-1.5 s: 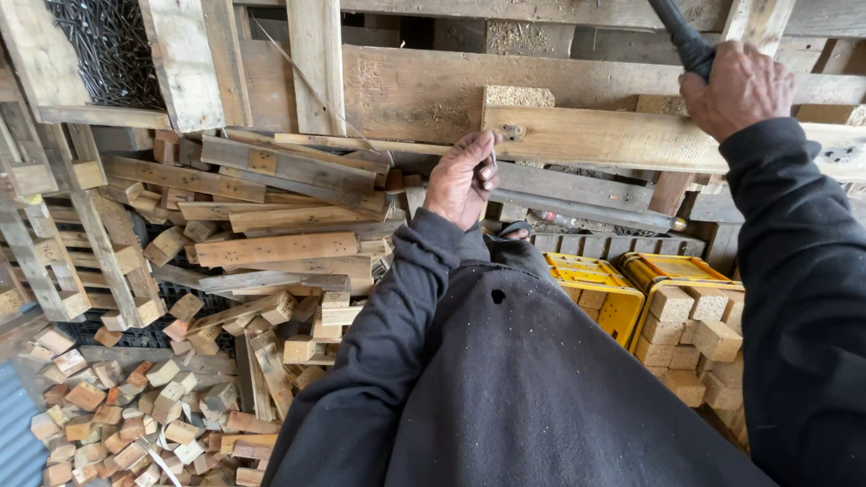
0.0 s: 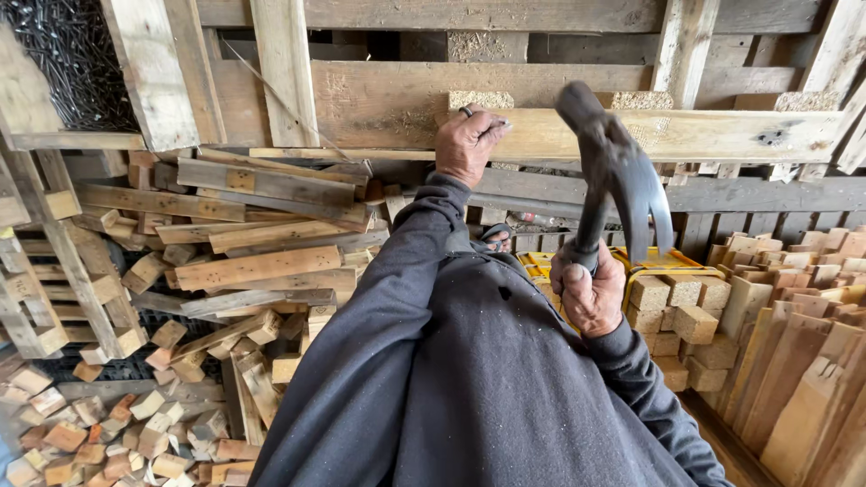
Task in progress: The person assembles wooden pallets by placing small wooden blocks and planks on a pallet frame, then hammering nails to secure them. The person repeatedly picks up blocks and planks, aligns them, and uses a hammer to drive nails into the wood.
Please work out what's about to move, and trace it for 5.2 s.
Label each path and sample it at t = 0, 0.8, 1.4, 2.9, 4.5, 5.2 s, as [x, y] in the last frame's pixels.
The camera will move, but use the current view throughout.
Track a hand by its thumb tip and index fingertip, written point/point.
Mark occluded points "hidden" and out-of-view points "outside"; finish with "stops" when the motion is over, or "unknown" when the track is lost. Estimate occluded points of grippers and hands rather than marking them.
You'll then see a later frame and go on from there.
claw hammer with dark grip: [597, 196] [560, 153] [706, 127] [560, 173] [828, 207] [499, 130]
left hand: [507, 125]/[500, 124] [414, 70]/[422, 75] [419, 66]/[426, 68] [464, 124]/[472, 115] [478, 165]/[466, 73] [467, 166]/[455, 89]
right hand: [568, 262]/[562, 256] [572, 220]/[571, 232] [662, 200]/[649, 197] [560, 237]/[560, 242] [785, 201]/[757, 178] [516, 189]/[523, 198]

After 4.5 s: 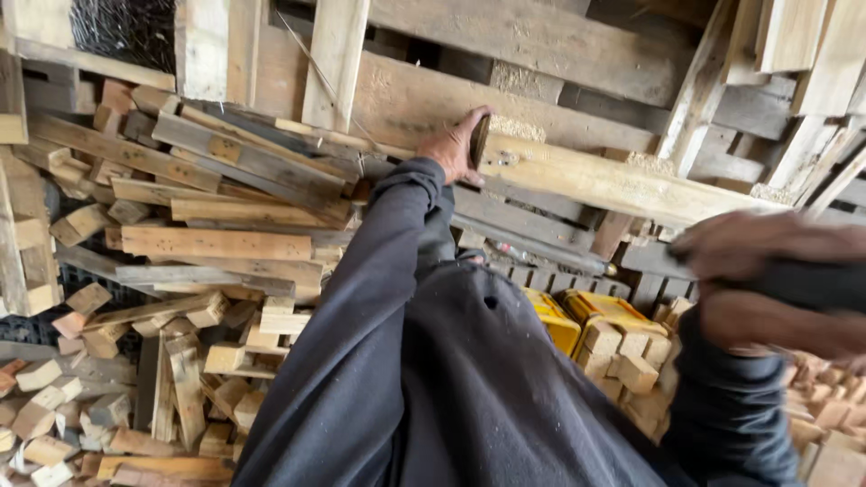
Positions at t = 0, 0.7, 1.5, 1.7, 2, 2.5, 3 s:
claw hammer with dark grip: [812, 284] [517, 166] outside outside outside stops
pale wooden plank with blocks attached: [633, 189] [633, 189] [633, 189] [633, 189] [633, 189] [649, 224] [637, 353]
left hand: [490, 192]/[498, 108] [478, 192]/[483, 119] outside outside outside [588, 211]/[566, 189] [573, 315]/[552, 299]
right hand: [769, 275]/[747, 252] [523, 222]/[525, 232] outside [352, 22]/[358, 12] [481, 103]/[471, 100] [561, 280]/[554, 269] [516, 356]/[506, 340]

